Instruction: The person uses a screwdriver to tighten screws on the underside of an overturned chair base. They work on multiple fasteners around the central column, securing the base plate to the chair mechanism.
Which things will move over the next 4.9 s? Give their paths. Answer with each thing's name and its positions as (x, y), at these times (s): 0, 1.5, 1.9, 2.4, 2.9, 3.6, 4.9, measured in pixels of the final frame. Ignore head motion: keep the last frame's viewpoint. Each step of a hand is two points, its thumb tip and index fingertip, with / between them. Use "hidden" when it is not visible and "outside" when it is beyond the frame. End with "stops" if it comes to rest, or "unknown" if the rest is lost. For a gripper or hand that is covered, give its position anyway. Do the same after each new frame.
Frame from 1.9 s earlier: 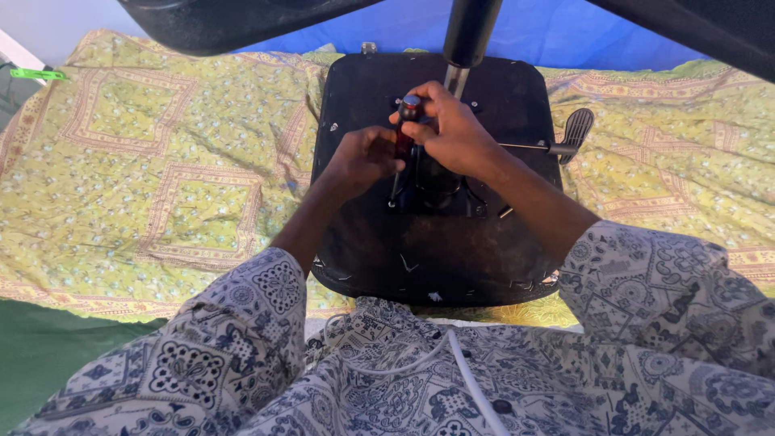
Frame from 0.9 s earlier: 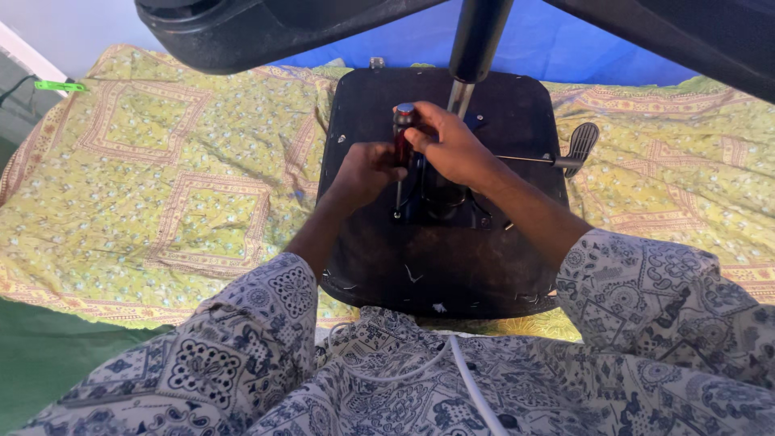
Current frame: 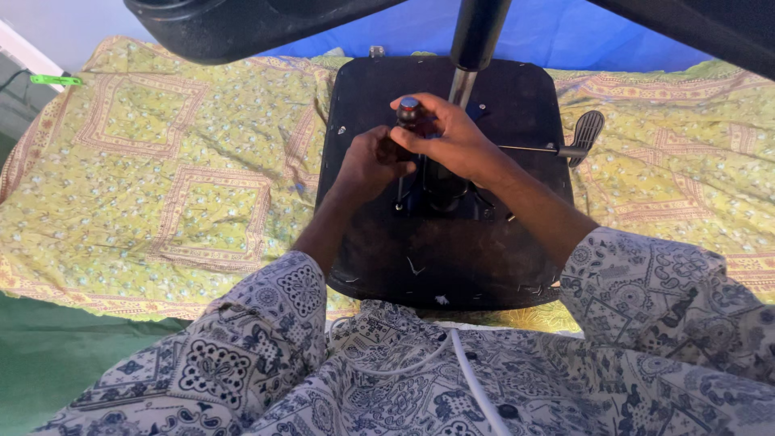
right hand: (402, 140)/(403, 113) (416, 133)/(419, 109) (416, 129)/(413, 101) (400, 127)/(411, 104) (420, 130)/(420, 103) (417, 131)/(413, 103) (404, 138)/(412, 111)

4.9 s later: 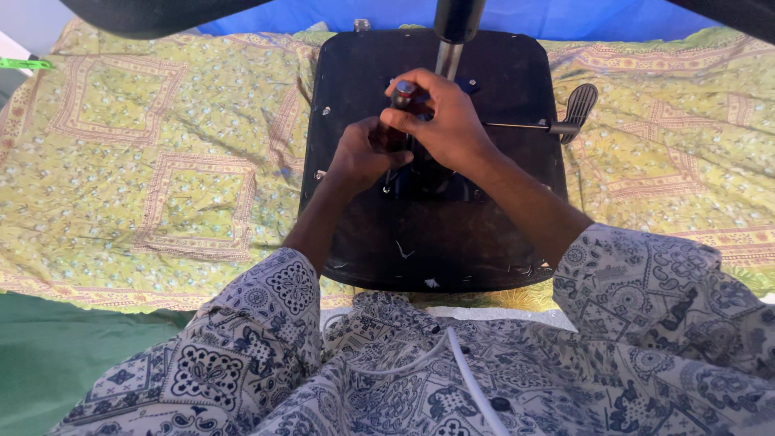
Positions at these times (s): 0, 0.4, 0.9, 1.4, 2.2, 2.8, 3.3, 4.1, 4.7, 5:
left hand: (408, 159)/(398, 139) (389, 156)/(403, 133) (404, 158)/(394, 132) (395, 151)/(391, 129) (396, 152)/(386, 133) (392, 155)/(392, 139) (409, 152)/(399, 135) (402, 149)/(397, 135) (412, 152)/(389, 137) (397, 151)/(402, 129)
right hand: (383, 118)/(391, 89) (391, 117)/(381, 84) (381, 122)/(388, 92) (396, 113)/(391, 80) (379, 124)/(377, 87) (397, 118)/(388, 88) (389, 118)/(400, 103) (387, 117)/(396, 97) (388, 113)/(403, 82) (399, 113)/(401, 84)

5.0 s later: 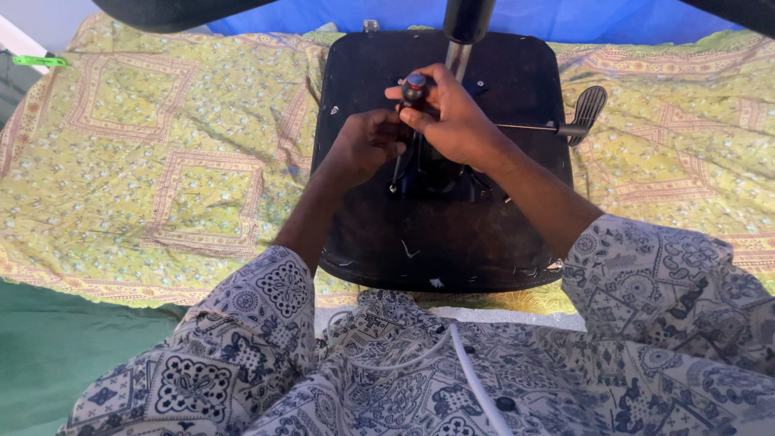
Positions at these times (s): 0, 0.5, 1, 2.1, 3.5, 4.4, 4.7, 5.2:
left hand: (404, 149)/(409, 128) (416, 149)/(400, 129) (406, 151)/(401, 126) (406, 152)/(395, 135) (414, 149)/(397, 129) (409, 150)/(401, 131) (403, 149)/(403, 133) (411, 148)/(390, 136)
right hand: (407, 111)/(409, 83) (391, 113)/(400, 84) (393, 112)/(397, 94) (393, 113)/(405, 95) (385, 114)/(392, 91) (392, 110)/(404, 91) (407, 106)/(401, 86) (395, 107)/(406, 87)

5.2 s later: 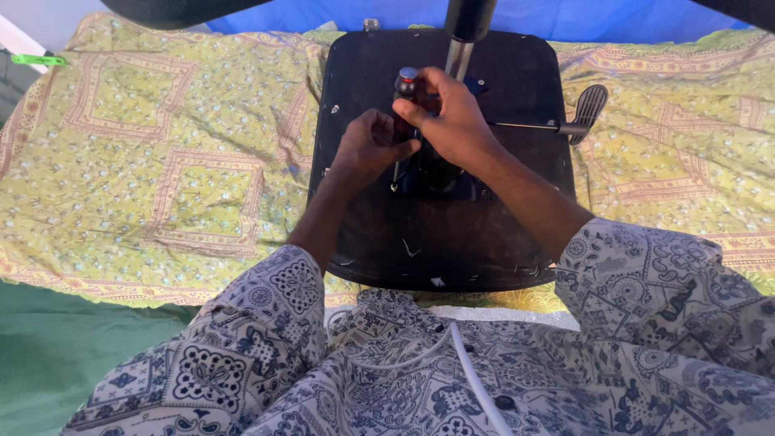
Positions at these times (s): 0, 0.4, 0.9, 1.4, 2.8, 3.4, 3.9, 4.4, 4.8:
left hand: (412, 149)/(392, 136) (409, 149)/(405, 135) (411, 152)/(402, 137) (411, 148)/(402, 130) (407, 143)/(404, 125) (404, 146)/(409, 130) stops
right hand: (397, 107)/(407, 87) (415, 105)/(410, 79) (402, 109)/(403, 93) (395, 103)/(403, 93) (402, 103)/(400, 87) (418, 106)/(414, 81) (400, 107)/(407, 84) (401, 96)/(411, 84) (409, 99)/(418, 76)

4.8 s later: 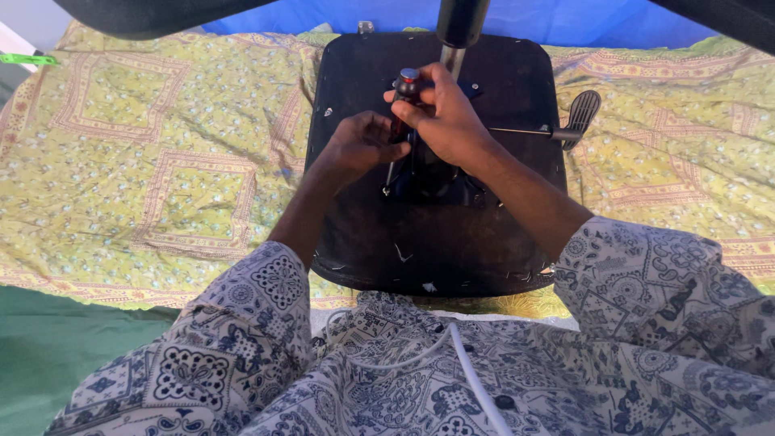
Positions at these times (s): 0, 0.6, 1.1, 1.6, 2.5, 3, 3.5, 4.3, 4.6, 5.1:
red and black screwdriver: (400, 121) (392, 121) (393, 121) (393, 122) (394, 124) (392, 134) (388, 139) (386, 138) (394, 137) (389, 127)
left hand: (405, 151)/(394, 135) (403, 151)/(395, 129) (393, 151)/(398, 134) (408, 152)/(390, 137) (409, 154)/(393, 133) (403, 162)/(397, 136) (387, 167)/(395, 147) (388, 167)/(383, 151) (401, 166)/(385, 150) (401, 157)/(390, 133)
right hand: (398, 104)/(408, 81) (382, 115)/(404, 92) (404, 105)/(397, 85) (380, 111)/(396, 95) (385, 115)/(393, 95) (382, 129)/(385, 111) (388, 140)/(381, 106) (387, 137)/(381, 109) (390, 132)/(396, 105) (379, 125)/(388, 91)

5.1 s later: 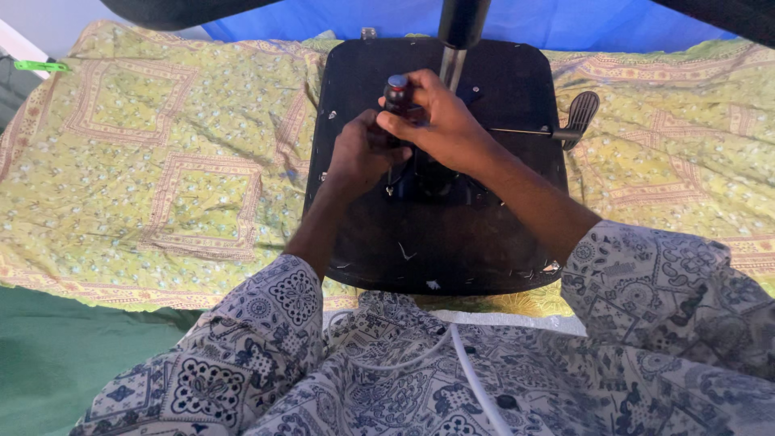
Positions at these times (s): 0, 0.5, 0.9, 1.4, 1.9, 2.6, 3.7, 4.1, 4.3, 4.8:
left hand: (405, 154)/(394, 131) (400, 151)/(404, 134) (410, 147)/(392, 123) (390, 150)/(400, 132) (402, 150)/(386, 133) (392, 150)/(395, 129) (385, 191)/(388, 177) (392, 192)/(383, 185) (396, 189)/(383, 187) (389, 190)/(387, 181)
right hand: (384, 121)/(393, 88) (396, 116)/(394, 82) (378, 117)/(385, 90) (391, 113)/(387, 79) (379, 111)/(387, 93) (376, 127)/(378, 93) (391, 112)/(382, 97) (379, 128)/(388, 115) (386, 127)/(402, 96) (396, 136)/(386, 98)

